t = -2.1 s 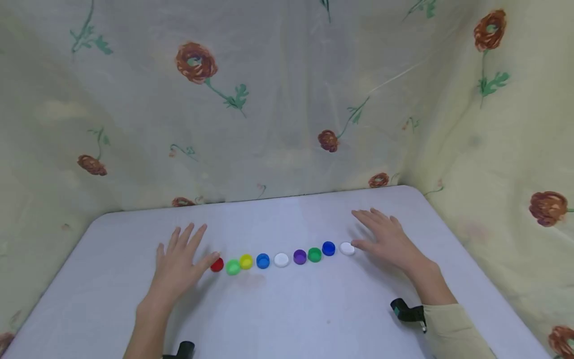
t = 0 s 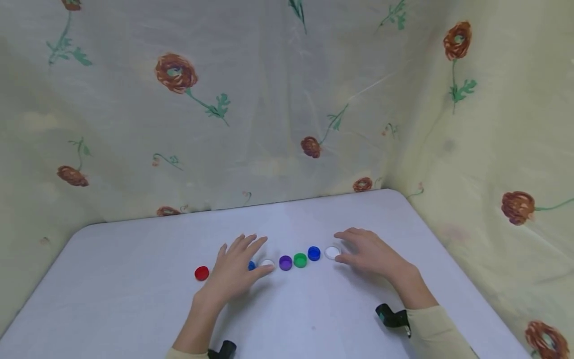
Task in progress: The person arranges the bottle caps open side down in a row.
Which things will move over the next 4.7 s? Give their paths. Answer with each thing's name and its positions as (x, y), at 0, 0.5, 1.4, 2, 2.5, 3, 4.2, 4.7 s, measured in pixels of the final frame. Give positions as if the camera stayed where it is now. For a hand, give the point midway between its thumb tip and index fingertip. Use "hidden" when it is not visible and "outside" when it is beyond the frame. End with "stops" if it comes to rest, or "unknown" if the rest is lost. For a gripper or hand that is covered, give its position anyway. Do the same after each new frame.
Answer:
left hand: (278, 247) (290, 248) (311, 249) (322, 249) (331, 250) (333, 250) (337, 245) (338, 246)

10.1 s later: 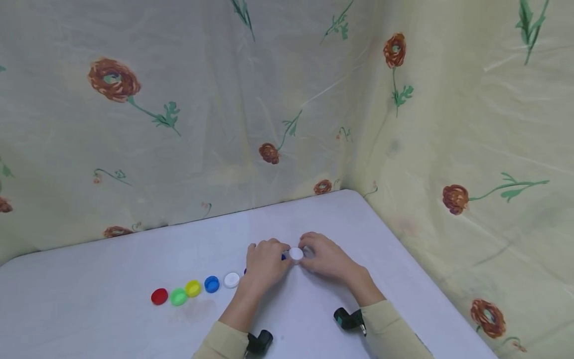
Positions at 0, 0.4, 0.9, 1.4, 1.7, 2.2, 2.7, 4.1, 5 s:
left hand: (298, 250) (297, 251) (292, 251) (287, 252) (285, 254) (285, 255) (284, 255) (287, 249) (287, 249)
right hand: (306, 251) (306, 251) (303, 250) (299, 251) (294, 252) (290, 255) (286, 255) (290, 251) (292, 246)

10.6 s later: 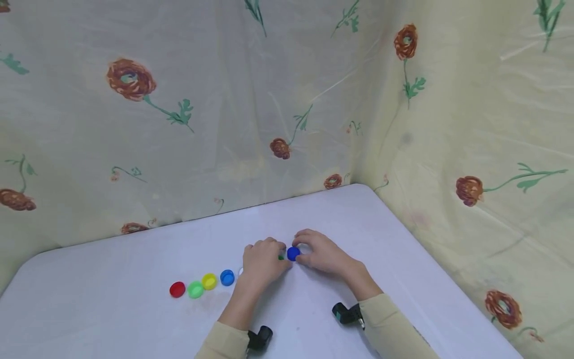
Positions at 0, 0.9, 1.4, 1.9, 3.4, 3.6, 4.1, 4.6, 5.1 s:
left hand: (295, 250) (288, 255) (285, 257) (281, 257) (285, 251) stops
right hand: (301, 247) (295, 250) (290, 254) (288, 255) (287, 253) (287, 254) (286, 249) stops

